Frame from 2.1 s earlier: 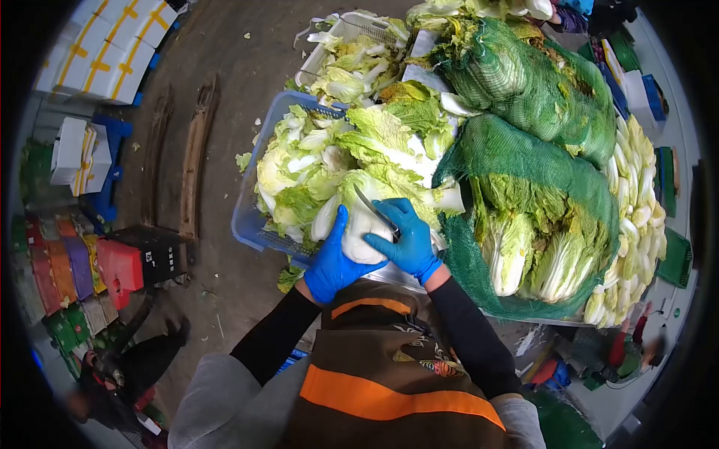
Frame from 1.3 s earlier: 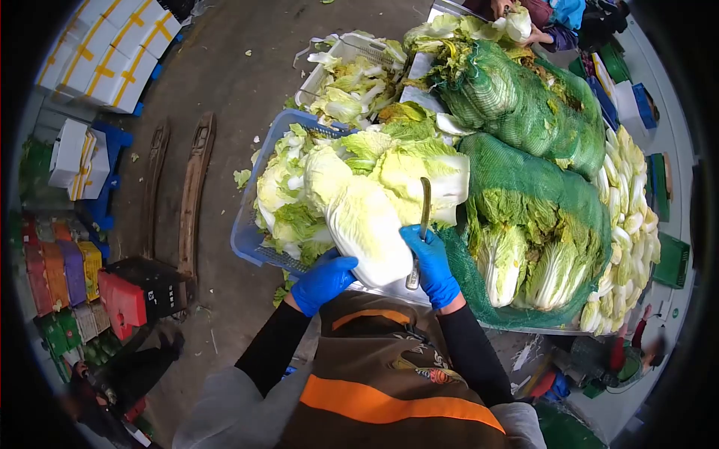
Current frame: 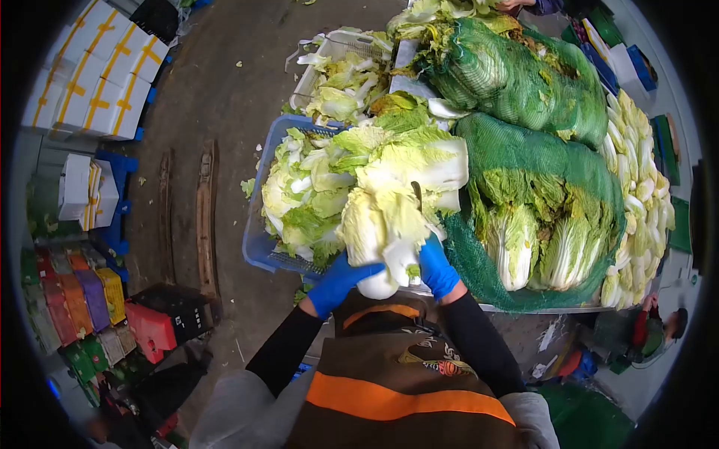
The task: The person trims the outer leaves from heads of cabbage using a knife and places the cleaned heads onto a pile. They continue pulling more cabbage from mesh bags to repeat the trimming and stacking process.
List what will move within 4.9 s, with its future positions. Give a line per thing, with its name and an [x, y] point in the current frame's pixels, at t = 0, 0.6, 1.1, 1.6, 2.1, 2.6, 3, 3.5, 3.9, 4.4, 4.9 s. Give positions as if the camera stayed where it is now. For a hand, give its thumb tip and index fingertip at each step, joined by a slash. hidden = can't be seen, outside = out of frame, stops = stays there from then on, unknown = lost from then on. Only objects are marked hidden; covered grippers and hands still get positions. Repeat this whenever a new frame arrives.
curved knife: [420, 208] [414, 221] [409, 233] [406, 221] [440, 210] [411, 217] [410, 229] [414, 225] [419, 223] [432, 220] [432, 225]
pale napa cabbage head: [368, 241] [364, 242] [365, 231] [364, 227] [346, 227] [360, 208] [363, 215] [366, 219] [372, 221] [370, 218] [385, 209]
left hand: [377, 266]/[376, 245] [349, 254]/[363, 242] [350, 239]/[362, 229] [341, 233]/[361, 223] [317, 230]/[364, 226] [355, 234]/[347, 212] [363, 240]/[344, 208] [358, 241]/[344, 211] [358, 237]/[348, 214] [323, 225]/[361, 216] [360, 224]/[369, 212]
right hand: [404, 240]/[398, 225] [417, 204]/[430, 196] [385, 244]/[390, 241] [376, 239]/[393, 235] [414, 207]/[420, 203] [380, 236]/[392, 220] [377, 237]/[387, 238] [384, 232]/[395, 231] [396, 228]/[399, 230] [412, 222]/[402, 221] [411, 228]/[410, 220]

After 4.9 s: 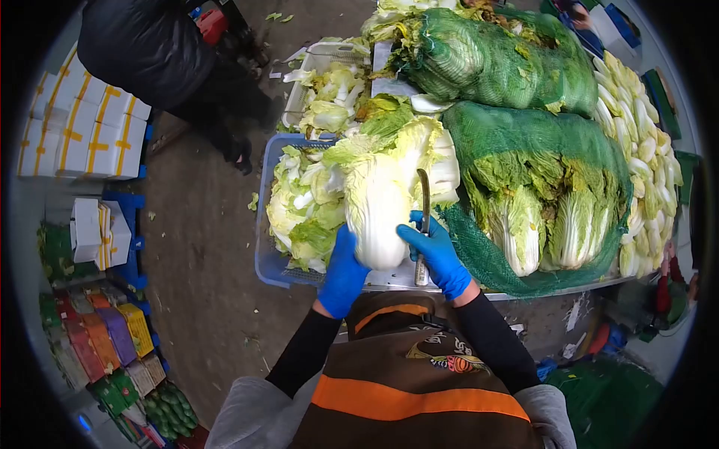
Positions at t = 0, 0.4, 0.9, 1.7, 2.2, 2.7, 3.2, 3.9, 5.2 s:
curved knife: [425, 222] [410, 217] [403, 219] [434, 186] [394, 237] [410, 221] [382, 276] [413, 225] [412, 211]
pale napa cabbage head: [376, 213] [367, 217] [367, 220] [345, 250] [353, 237] [359, 225] [358, 226] [363, 218] [351, 220]
left hand: [353, 232]/[362, 218] [358, 232]/[363, 219] [369, 237]/[356, 220] [310, 259]/[352, 245] unknown
right hand: [403, 229]/[403, 220] [380, 243]/[398, 229] [376, 245]/[397, 242] [410, 197]/[413, 195] [399, 252]/[395, 260] [405, 236]/[403, 242] [384, 279]/[389, 296] [389, 250]/[403, 241] [403, 230]/[406, 233]

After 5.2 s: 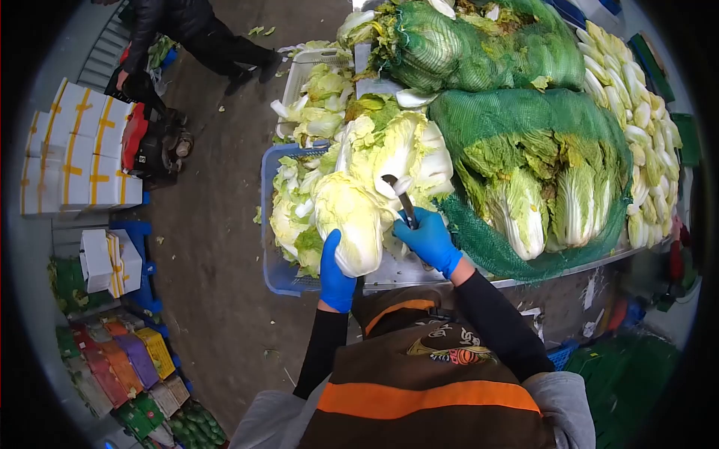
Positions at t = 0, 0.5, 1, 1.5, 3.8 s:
curved knife: [406, 207] [377, 209] [382, 225] [427, 216] [665, 140]
pale napa cabbage head: [348, 222] [319, 218] [333, 216] [369, 205] hidden
left hand: [335, 235]/[347, 220] [303, 231]/[322, 209] [315, 224]/[336, 205] [349, 222]/[369, 207] [537, 184]/[524, 185]
right hand: [398, 227]/[402, 229] [359, 239]/[371, 231] [370, 240]/[368, 229] [402, 251]/[420, 197] [663, 128]/[661, 128]

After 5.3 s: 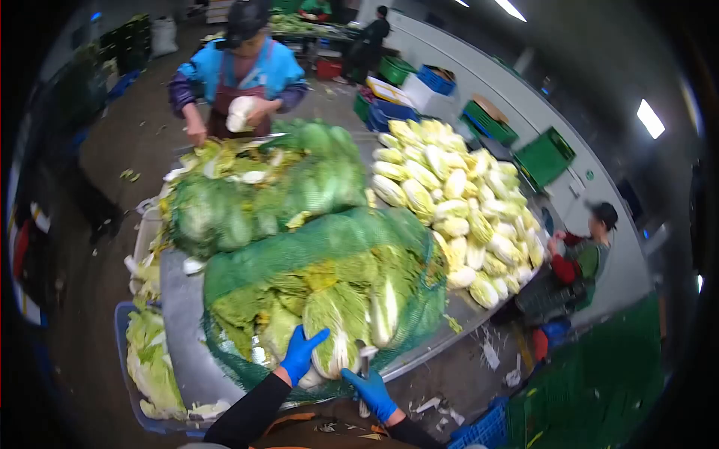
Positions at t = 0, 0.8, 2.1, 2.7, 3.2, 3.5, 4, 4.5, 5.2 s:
curved knife: [364, 379] [249, 385] [207, 373] [218, 375] [241, 381] [198, 343] [201, 350] [192, 354] [219, 358]
light green napa cabbage head: [333, 335] [171, 387] [190, 375] [180, 371] [149, 372] [156, 366] [157, 372] [152, 371] [160, 377]
left hand: [326, 333]/[322, 323] [192, 390]/[164, 358] [205, 389]/[180, 364] [203, 389]/[177, 362] [170, 383]/[162, 362] [182, 385]/[168, 358] [168, 362]/[169, 354] [173, 365]/[171, 356] [172, 375]/[176, 372]
right hand: [346, 374]/[349, 372] [241, 395]/[246, 386] [226, 387]/[225, 384] [231, 386]/[230, 380] [245, 392]/[250, 388] [192, 365]/[200, 356] [193, 376]/[200, 362] [189, 381]/[193, 360] [213, 384]/[217, 372]

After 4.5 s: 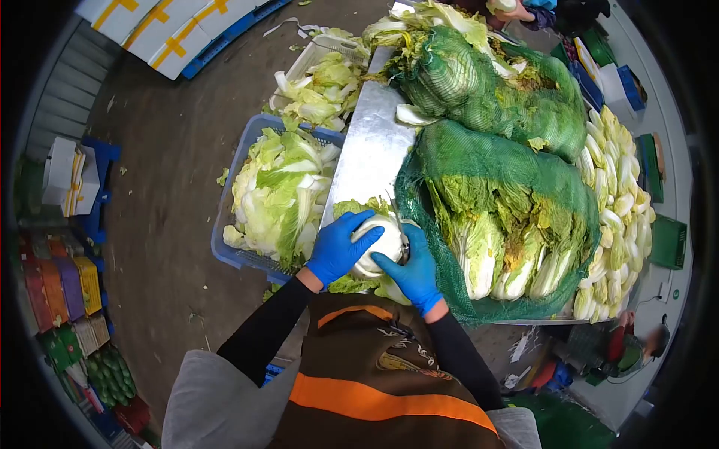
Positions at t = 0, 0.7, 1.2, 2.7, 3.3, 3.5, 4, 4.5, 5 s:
curved knife: [407, 224] [421, 237] [380, 235] [379, 217] [381, 208] [412, 198] [398, 210] [391, 259] [417, 233]
light green napa cabbage head: [374, 244] [361, 247] [297, 203] [335, 205] [335, 211] [324, 200] [353, 197] [306, 211] [371, 222]
left hand: [375, 230]/[368, 214] [362, 240]/[352, 231] [256, 220]/[281, 207] [301, 211]/[331, 204] [301, 209]/[332, 197] [271, 218]/[297, 198] [333, 217]/[336, 202] [283, 218]/[316, 204] [336, 228]/[362, 213]
right hand: [383, 255]/[402, 232] [400, 264]/[404, 249] [356, 248]/[372, 235] [354, 233]/[362, 228] [351, 241]/[371, 236] [387, 210]/[390, 194] [367, 226]/[381, 217] [377, 231]/[389, 211] [397, 245]/[392, 231]

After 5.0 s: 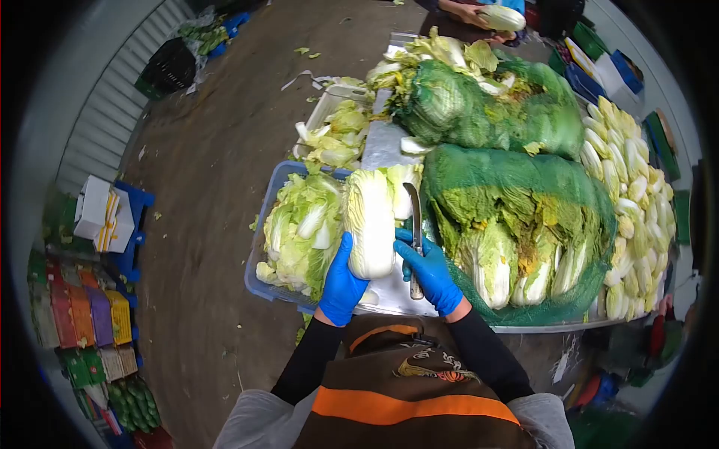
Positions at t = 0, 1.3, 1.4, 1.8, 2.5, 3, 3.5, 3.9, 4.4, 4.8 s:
curved knife: [416, 236] [667, 207] [670, 207] [654, 203] [632, 250] [530, 279] [514, 315] [522, 291] [502, 278] [435, 242]
light green napa cabbage head: [370, 224] [682, 198] [685, 198] [680, 210] hidden hidden hidden hidden hidden hidden
large leafy napa cabbage head: [491, 263] [491, 263] [491, 263] [491, 263] [491, 263] [491, 263] [495, 262] [505, 252] [454, 257] [370, 243]

